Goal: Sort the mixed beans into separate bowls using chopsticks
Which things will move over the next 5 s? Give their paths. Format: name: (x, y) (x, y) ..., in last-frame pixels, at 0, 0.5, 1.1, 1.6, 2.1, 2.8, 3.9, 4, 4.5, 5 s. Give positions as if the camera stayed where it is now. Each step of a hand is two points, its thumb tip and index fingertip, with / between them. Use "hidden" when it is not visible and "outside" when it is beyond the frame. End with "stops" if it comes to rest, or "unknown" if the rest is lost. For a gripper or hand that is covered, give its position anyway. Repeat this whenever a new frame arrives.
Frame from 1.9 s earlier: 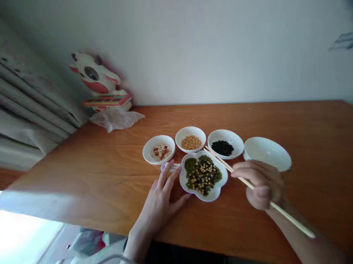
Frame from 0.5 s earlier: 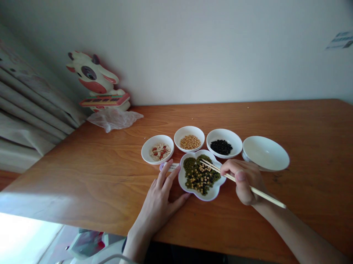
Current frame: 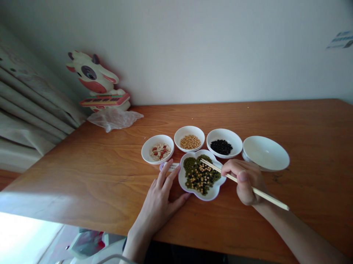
pair of wooden chopsticks: (245, 184) (244, 184) (243, 184) (242, 184) (245, 184) (271, 186) (246, 180) (248, 180) (252, 179) (253, 181)
right hand: (239, 174)/(225, 180) (237, 173)/(224, 180) (238, 174)/(224, 180) (237, 173)/(224, 179) (238, 172)/(224, 180) (275, 182)/(243, 167) (247, 169)/(226, 181) (250, 168)/(227, 180) (254, 168)/(230, 181) (254, 168)/(231, 181)

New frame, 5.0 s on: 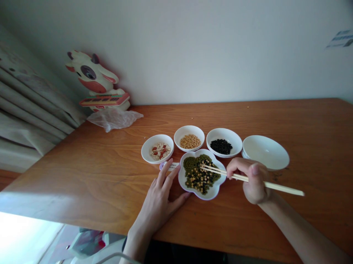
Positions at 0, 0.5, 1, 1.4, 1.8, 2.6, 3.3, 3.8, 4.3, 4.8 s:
pair of wooden chopsticks: (253, 180) (263, 174) (243, 170) (256, 180) (257, 173) (245, 172) stops
right hand: (253, 167)/(230, 181) (269, 165)/(233, 170) (247, 165)/(222, 164) (255, 174)/(230, 170) (257, 161)/(233, 174) (239, 161)/(224, 173) (236, 161)/(223, 173) (239, 162)/(223, 172) (237, 163)/(222, 173) (242, 162)/(224, 174)

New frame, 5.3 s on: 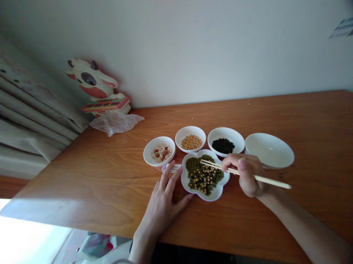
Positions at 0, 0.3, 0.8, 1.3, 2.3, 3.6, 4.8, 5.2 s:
right hand: (239, 162)/(225, 174) (247, 165)/(228, 175) (242, 162)/(227, 173) (246, 164)/(228, 174) (240, 162)/(227, 174) (236, 159)/(227, 172) (243, 159)/(228, 172) (238, 156)/(226, 171)

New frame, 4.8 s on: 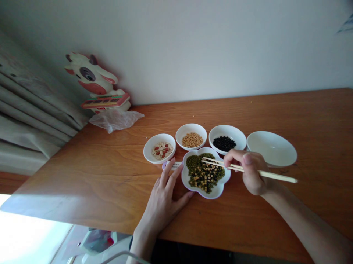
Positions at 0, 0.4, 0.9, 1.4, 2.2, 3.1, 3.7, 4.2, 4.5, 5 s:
right hand: (245, 157)/(229, 170) (240, 154)/(228, 169) (241, 156)/(228, 170) (240, 155)/(229, 170) (250, 158)/(231, 171) (239, 157)/(228, 169) (243, 165)/(229, 172) (241, 162)/(229, 171) (241, 164)/(228, 172) (238, 162)/(227, 171)

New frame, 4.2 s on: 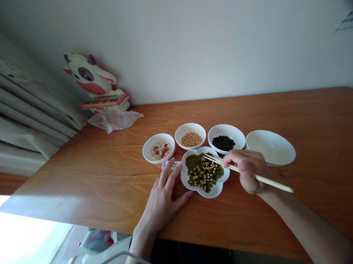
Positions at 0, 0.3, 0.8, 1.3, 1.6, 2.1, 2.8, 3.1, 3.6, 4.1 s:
pair of wooden chopsticks: (248, 173) (248, 174) (248, 173) (274, 178) (283, 175) (255, 173) (248, 170) (247, 170) (263, 174) (255, 168)
right hand: (239, 161)/(228, 170) (239, 162)/(227, 171) (236, 160)/(226, 170) (277, 172)/(239, 166) (293, 167)/(246, 159) (252, 163)/(232, 173) (240, 157)/(227, 171) (239, 157)/(228, 171) (271, 165)/(234, 169) (261, 155)/(228, 161)

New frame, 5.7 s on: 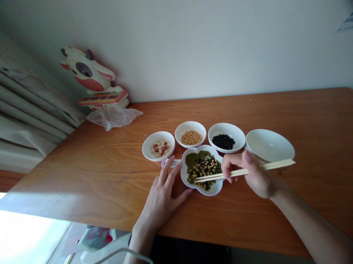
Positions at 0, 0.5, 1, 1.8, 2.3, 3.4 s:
pair of wooden chopsticks: (245, 171) (240, 174) (243, 173) (242, 179) (242, 178) (249, 173)
right hand: (247, 153)/(230, 182) (234, 158)/(225, 183) (238, 158)/(228, 182) (232, 169)/(225, 185) (230, 168)/(224, 184) (249, 157)/(230, 176)

